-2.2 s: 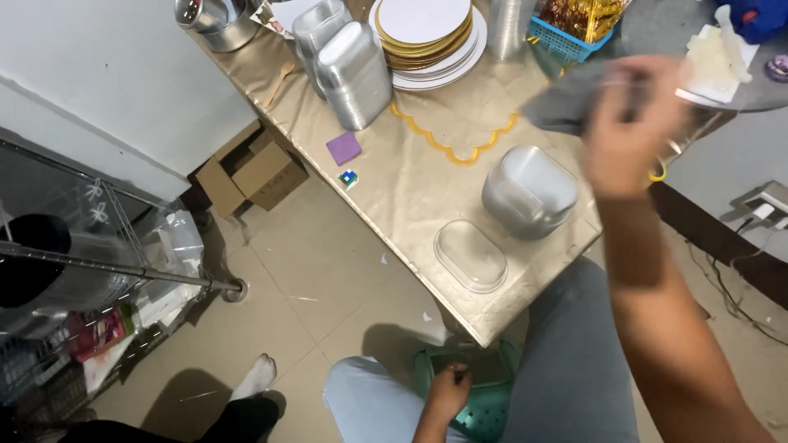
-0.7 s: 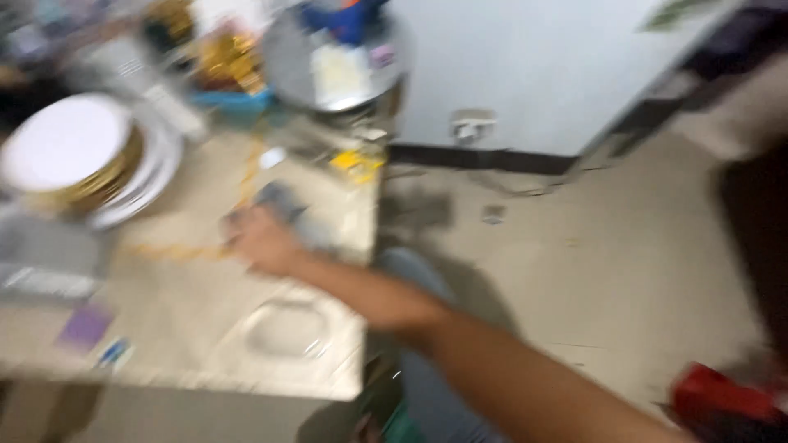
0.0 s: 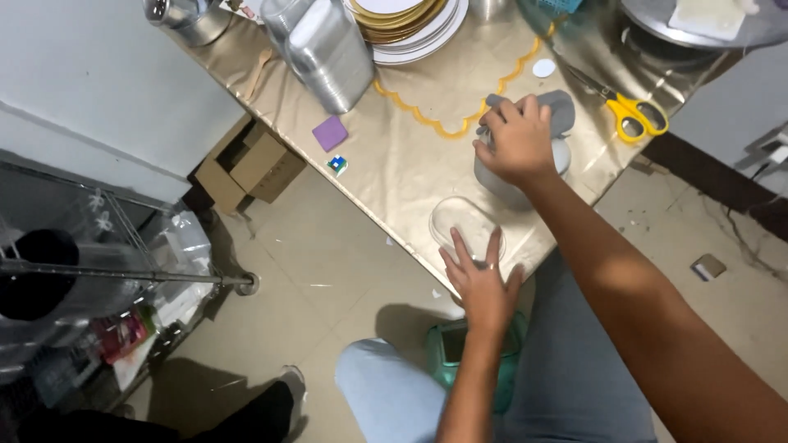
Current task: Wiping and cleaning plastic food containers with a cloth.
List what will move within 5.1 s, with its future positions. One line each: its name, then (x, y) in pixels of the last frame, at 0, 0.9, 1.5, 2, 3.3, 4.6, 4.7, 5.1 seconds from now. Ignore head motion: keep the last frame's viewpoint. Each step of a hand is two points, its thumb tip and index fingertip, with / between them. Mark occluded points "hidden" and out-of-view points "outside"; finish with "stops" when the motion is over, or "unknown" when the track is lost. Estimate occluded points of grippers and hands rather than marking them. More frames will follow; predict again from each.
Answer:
gray cloth: (549, 113) (537, 120) (443, 407) (458, 404) (456, 388) (370, 378) (383, 381) (396, 371)
clear oval plastic container: (464, 234) (431, 260) (378, 276) (376, 273) (374, 283) (308, 246) (318, 248) (343, 250)
clear oval plastic lid: (465, 229) (431, 255) (401, 264) (396, 264) (388, 276) (305, 247) (318, 250) (344, 255)
left hand: (521, 271)/(496, 236) (457, 274)/(428, 265) (380, 365)/(290, 303) (367, 320)/(313, 286) (384, 334)/(314, 295) (228, 339)/(211, 264) (241, 332)/(219, 263) (281, 345)/(224, 271)
right hand: (478, 147)/(485, 125) (473, 145)/(477, 136) (405, 331)/(391, 325) (420, 340)/(408, 338) (431, 326)/(419, 332) (309, 265)/(324, 303) (318, 268)/(332, 307) (370, 269)/(374, 300)

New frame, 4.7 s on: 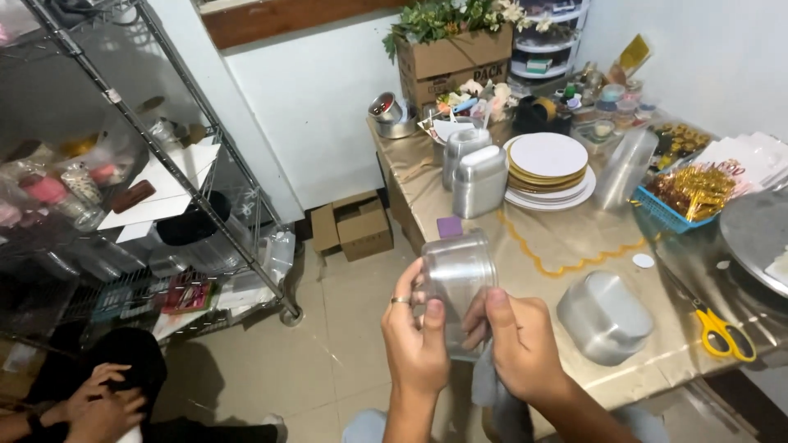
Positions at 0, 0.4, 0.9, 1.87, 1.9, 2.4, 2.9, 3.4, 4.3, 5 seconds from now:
gray cloth: (499, 396) (503, 401) (527, 407) outside outside outside outside outside (534, 342) (516, 380)
clear oval plastic container: (459, 293) (477, 302) (462, 319) (510, 372) (507, 371) (414, 361) (440, 345) (454, 318) (501, 314) (480, 308)
clear oval plastic lid: (486, 284) (508, 294) (492, 309) (524, 363) (525, 362) (547, 377) (552, 348) stops
left hand: (442, 298)/(420, 260) (470, 316)/(430, 264) (471, 359)/(422, 289) (514, 424)/(484, 326) (510, 413)/(482, 323) (389, 361)/(387, 330) (405, 335)/(415, 315) (432, 313)/(432, 281) (499, 334)/(472, 283) (476, 324)/(441, 276)
right hand: (498, 290)/(475, 327) (524, 311)/(502, 342) (542, 318)/(497, 319) (565, 347)/(552, 364) (570, 350)/(560, 367) (596, 377)/(589, 397) (604, 405)/(613, 412) outside (556, 355)/(522, 332) (563, 383)/(559, 361)

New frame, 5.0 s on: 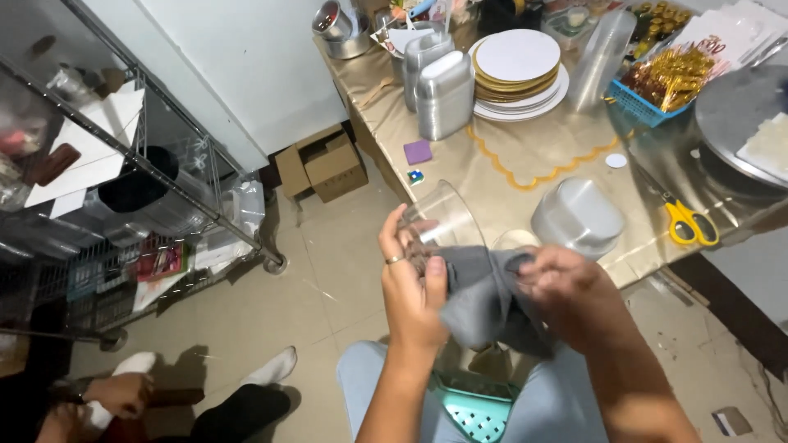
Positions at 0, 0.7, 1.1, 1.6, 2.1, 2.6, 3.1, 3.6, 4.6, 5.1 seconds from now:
gray cloth: (490, 302) (480, 319) (487, 329) (508, 314) (687, 339) (463, 356) (475, 358) (519, 316) (488, 348) (465, 319)
clear oval plastic container: (443, 236) (465, 246) (475, 250) (456, 277) (700, 277) (461, 271) (462, 260) (484, 289) (444, 254) (435, 245)
left hand: (440, 255)/(399, 207) (455, 252)/(417, 207) (475, 274)/(430, 214) (429, 267)/(432, 248) (539, 285)/(547, 264) (427, 245)/(448, 233) (462, 299)/(419, 212) (490, 354)/(473, 265) (461, 320)/(386, 223) (467, 335)/(380, 217)
right hand: (537, 298)/(532, 277) (488, 324)/(469, 301) (486, 310)/(478, 308) (518, 313)/(509, 294) (701, 338)/(726, 324) (468, 341)/(460, 323) (484, 332)/(478, 332) (530, 279)/(517, 280) (483, 309)/(475, 311) (457, 338)/(459, 285)

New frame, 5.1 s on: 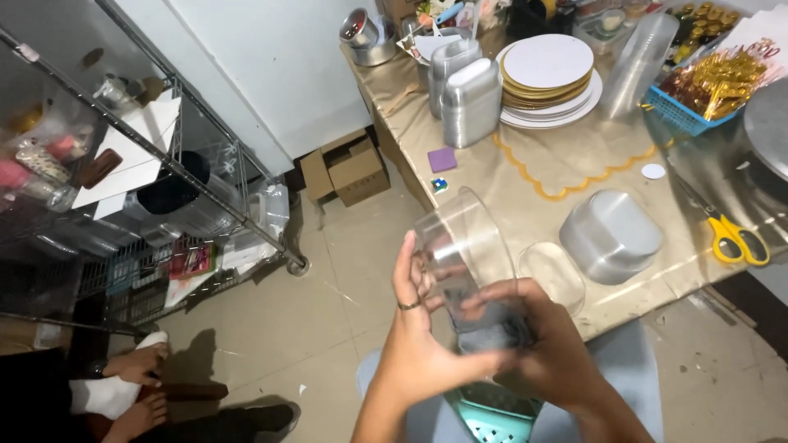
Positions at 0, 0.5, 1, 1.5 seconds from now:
gray cloth: (495, 338) (487, 344) (526, 307) (503, 319)
clear oval plastic container: (465, 261) (442, 255) (486, 277) (456, 234)
left hand: (500, 358)/(409, 231) (445, 280)/(410, 231) (490, 328)/(458, 237) (443, 276)/(420, 221)
right hand: (487, 358)/(490, 303) (485, 346)/(479, 315) (527, 268)/(515, 281) (502, 305)/(492, 294)

